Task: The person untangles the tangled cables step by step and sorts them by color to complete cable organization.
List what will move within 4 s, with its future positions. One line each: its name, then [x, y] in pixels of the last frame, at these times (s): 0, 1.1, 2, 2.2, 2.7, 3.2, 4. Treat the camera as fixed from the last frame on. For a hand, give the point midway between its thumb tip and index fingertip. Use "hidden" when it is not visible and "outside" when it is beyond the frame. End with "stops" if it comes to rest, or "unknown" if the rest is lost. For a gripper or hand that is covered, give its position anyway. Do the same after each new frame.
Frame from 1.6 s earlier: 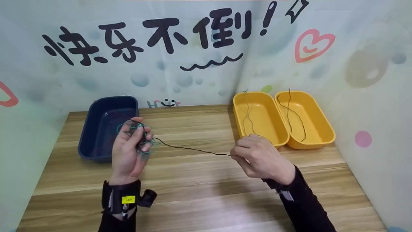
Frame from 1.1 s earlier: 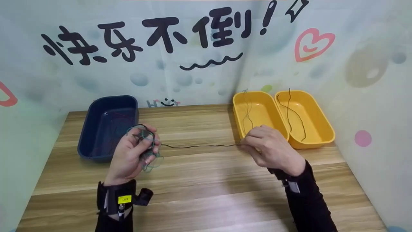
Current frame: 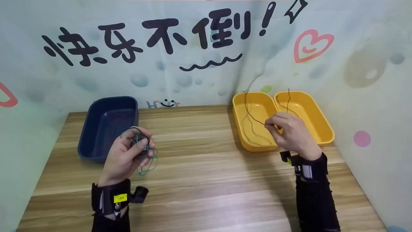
tangled bundle of green and black cables: [142, 144] [152, 145] [156, 146] [157, 146] [160, 147] [166, 150] [182, 154]
black cable: [247, 108] [290, 107] [293, 112] stops
left hand: [147, 134] [160, 134] [165, 135] [166, 135] [170, 137] [177, 141] [191, 147]
right hand: [265, 122] [294, 124] [291, 131] [291, 131] [292, 129] [287, 115] [237, 132]

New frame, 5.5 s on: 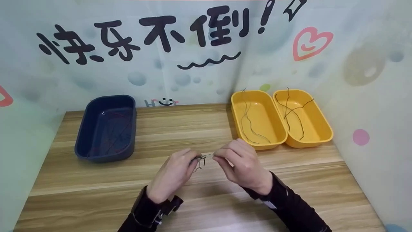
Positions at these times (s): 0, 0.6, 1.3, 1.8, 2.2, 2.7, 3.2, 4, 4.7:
tangled bundle of green and black cables: [198, 160] [192, 159] [194, 163] [189, 159] [184, 160] [182, 160] [178, 160] [167, 154] [166, 165]
green cable: [207, 155] [205, 154] [205, 153] [203, 153] [205, 153] [207, 151] [207, 147] [205, 145] [208, 148]
left hand: [199, 154] [193, 150] [195, 155] [192, 152] [187, 154] [186, 156] [183, 154] [177, 143] [179, 159]
right hand: [212, 151] [218, 151] [215, 145] [218, 147] [224, 146] [232, 139] [237, 135] [235, 140] [243, 134]

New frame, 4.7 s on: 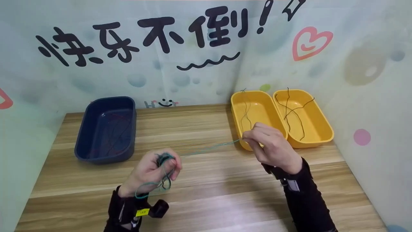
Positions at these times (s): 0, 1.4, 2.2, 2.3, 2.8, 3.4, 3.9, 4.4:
tangled bundle of green and black cables: [165, 166] [155, 142] [143, 142] [141, 142] [152, 163] [167, 179] [155, 157] [156, 153]
green cable: [207, 149] [202, 140] [192, 145] [191, 146] [197, 152] [209, 151] [207, 138] [207, 136]
left hand: [178, 160] [164, 133] [150, 129] [148, 129] [159, 152] [179, 173] [169, 145] [165, 140]
right hand: [242, 135] [240, 137] [230, 148] [230, 149] [232, 139] [245, 123] [250, 123] [251, 123]

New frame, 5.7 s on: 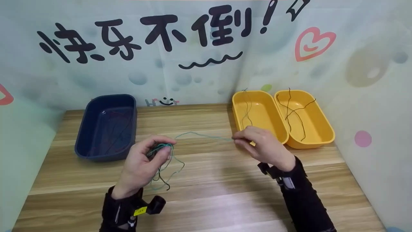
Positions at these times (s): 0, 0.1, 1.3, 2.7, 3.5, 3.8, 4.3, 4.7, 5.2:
tangled bundle of green and black cables: [162, 157] [161, 157] [168, 157] [160, 160] [125, 153] [127, 144] [138, 136] [140, 136] [145, 136]
green cable: [200, 134] [199, 134] [217, 142] [224, 133] [258, 120] [262, 76] [277, 69] [280, 75] [265, 110]
left hand: [171, 141] [171, 141] [172, 151] [159, 155] [124, 145] [122, 137] [135, 129] [139, 130] [144, 129]
right hand: [234, 136] [235, 135] [263, 123] [280, 108] [316, 98] [322, 95] [328, 93] [324, 94] [299, 110]

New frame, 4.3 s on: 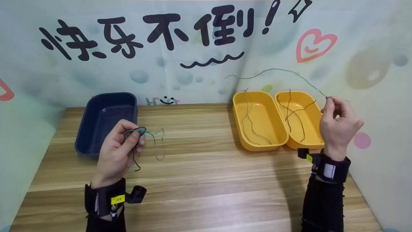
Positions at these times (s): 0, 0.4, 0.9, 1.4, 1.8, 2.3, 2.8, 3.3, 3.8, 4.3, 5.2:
tangled bundle of green and black cables: [139, 134] [142, 134] [146, 134] [148, 134] [152, 134] [157, 133] [163, 133] [182, 137] [196, 146] [201, 151] [188, 151]
green cable: [279, 69] [282, 76] [266, 110] [249, 111] [245, 107] [248, 110] stops
green cable: hidden hidden hidden hidden hidden hidden hidden [192, 136] [204, 143] stops
left hand: [137, 127] [140, 128] [146, 127] [148, 128] [152, 128] [157, 126] [164, 126] [181, 134] [197, 142] [203, 147] [189, 148]
right hand: [329, 94] [324, 95] [300, 111] [283, 126] [273, 133] [271, 132] [261, 116] [240, 122] [215, 146] [209, 150] [231, 134]

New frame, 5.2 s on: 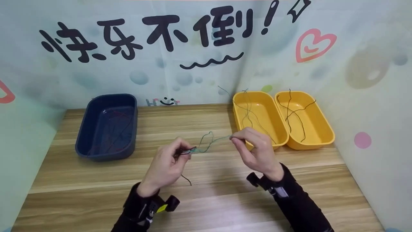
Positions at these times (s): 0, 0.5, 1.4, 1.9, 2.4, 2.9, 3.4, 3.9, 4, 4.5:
tangled bundle of green and black cables: [188, 152] [159, 139] [142, 130] [134, 127] [135, 126] [137, 127] [138, 128] [140, 128] [141, 128] [144, 128]
green cable: [207, 143] [202, 136] [195, 132] [214, 131] [243, 120] [262, 100] [261, 109] [258, 115] stops
left hand: [189, 149] [161, 134] [141, 124] [133, 120] [135, 120] [138, 120] [139, 121] [140, 121] [141, 122] [145, 121]
right hand: [230, 135] [243, 131] [244, 133] [253, 126] [276, 112] [295, 99] [284, 104] [261, 121] [259, 125] [253, 135]

